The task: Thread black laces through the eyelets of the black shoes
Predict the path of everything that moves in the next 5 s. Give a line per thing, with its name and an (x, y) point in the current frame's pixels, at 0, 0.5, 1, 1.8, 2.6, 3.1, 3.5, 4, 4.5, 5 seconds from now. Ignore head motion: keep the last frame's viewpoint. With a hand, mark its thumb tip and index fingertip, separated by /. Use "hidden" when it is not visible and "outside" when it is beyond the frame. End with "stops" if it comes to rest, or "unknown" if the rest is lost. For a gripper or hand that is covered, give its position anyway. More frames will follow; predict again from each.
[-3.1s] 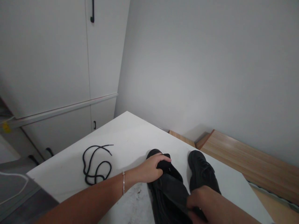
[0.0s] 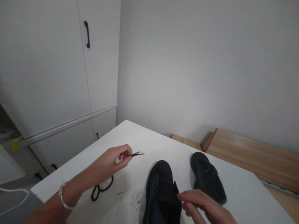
black leather shoe: (162, 195) (162, 195) (162, 195) (162, 195) (162, 195) (165, 195) (163, 199) (164, 203) (164, 203) (162, 199)
black shoelace: (104, 184) (147, 206) (183, 176) (168, 170) (169, 170) (174, 172) stops
left hand: (129, 157)/(128, 162) (164, 167)/(165, 170) (121, 116)/(119, 115) (150, 175)/(150, 177) (152, 177)/(154, 180) (162, 180)/(161, 176) (165, 180)/(163, 179) (171, 170)/(173, 174) (170, 165)/(173, 163) (170, 167)/(168, 164)

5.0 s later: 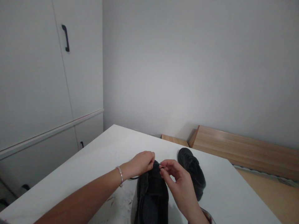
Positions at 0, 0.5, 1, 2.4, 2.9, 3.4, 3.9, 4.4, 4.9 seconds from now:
black shoelace: (159, 166) (169, 166) (173, 146) (172, 167) (161, 178) (159, 176) (160, 179) stops
left hand: (158, 165)/(156, 162) (160, 162)/(163, 161) (173, 197)/(167, 181) (154, 114)/(160, 115) (104, 133)/(105, 137) (126, 151)/(127, 153) (143, 177)/(145, 182) (146, 178)/(148, 183) (150, 185)/(150, 188)
right hand: (160, 167)/(160, 167) (193, 147)/(196, 142) (193, 111)/(207, 101) (248, 121)/(261, 118) unknown

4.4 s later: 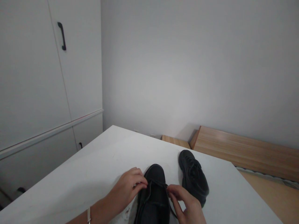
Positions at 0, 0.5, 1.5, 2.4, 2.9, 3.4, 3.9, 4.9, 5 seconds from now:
black leather shoe: (154, 197) (156, 200) (154, 200) (154, 200) (154, 200) (154, 200) (154, 200) (157, 205) (157, 206)
black shoelace: (160, 185) (159, 185) (186, 168) (176, 171) (158, 186) (157, 184) (160, 185) (159, 188) (162, 191)
left hand: (144, 184)/(147, 189) (149, 192)/(149, 195) (176, 160)/(187, 171) (179, 173)/(182, 162) (119, 152)/(118, 150) (131, 170)/(132, 172) (143, 187)/(147, 195) (155, 194)/(162, 200) (154, 190)/(159, 196)
right hand: (171, 192)/(165, 191) (173, 195)/(161, 194) (194, 170)/(195, 173) (183, 165)/(181, 157) (230, 192)/(227, 187) (192, 198)/(191, 198) (171, 196)/(169, 202) (169, 196)/(159, 196) (166, 193)/(158, 193)

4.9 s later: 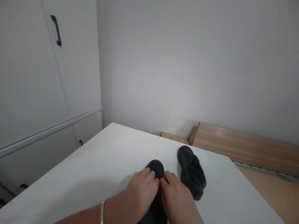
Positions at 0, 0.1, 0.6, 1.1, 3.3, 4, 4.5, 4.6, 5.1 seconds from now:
black shoelace: (159, 182) (162, 185) (168, 176) (169, 170) (158, 186) (168, 188) (165, 184) (162, 191) (161, 187)
left hand: (154, 187)/(161, 192) (154, 183)/(158, 189) (168, 162)/(172, 168) (171, 170)/(173, 167) (146, 198)/(156, 197) (163, 175)/(165, 178) (168, 193)/(171, 197) (164, 188)/(169, 198) (147, 184)/(150, 195)
right hand: (168, 189)/(158, 189) (165, 186)/(158, 186) (179, 166)/(175, 166) (173, 167)/(171, 166) (168, 204)/(157, 197) (174, 184)/(170, 187) (170, 178)/(162, 179) (165, 181)/(158, 186) (175, 190)/(173, 195)

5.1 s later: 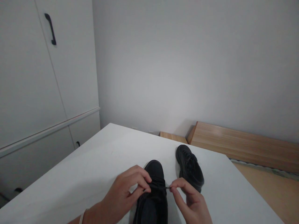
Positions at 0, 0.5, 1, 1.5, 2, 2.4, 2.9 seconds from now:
black shoelace: (159, 186) (167, 185) (166, 185) (165, 198) (164, 198) (165, 188) (163, 188)
left hand: (145, 184)/(148, 194) (168, 190)/(165, 184) (167, 184)/(164, 190) (165, 190)/(158, 189) (153, 203)/(158, 202) (165, 191)/(165, 198) (160, 183)/(163, 187)

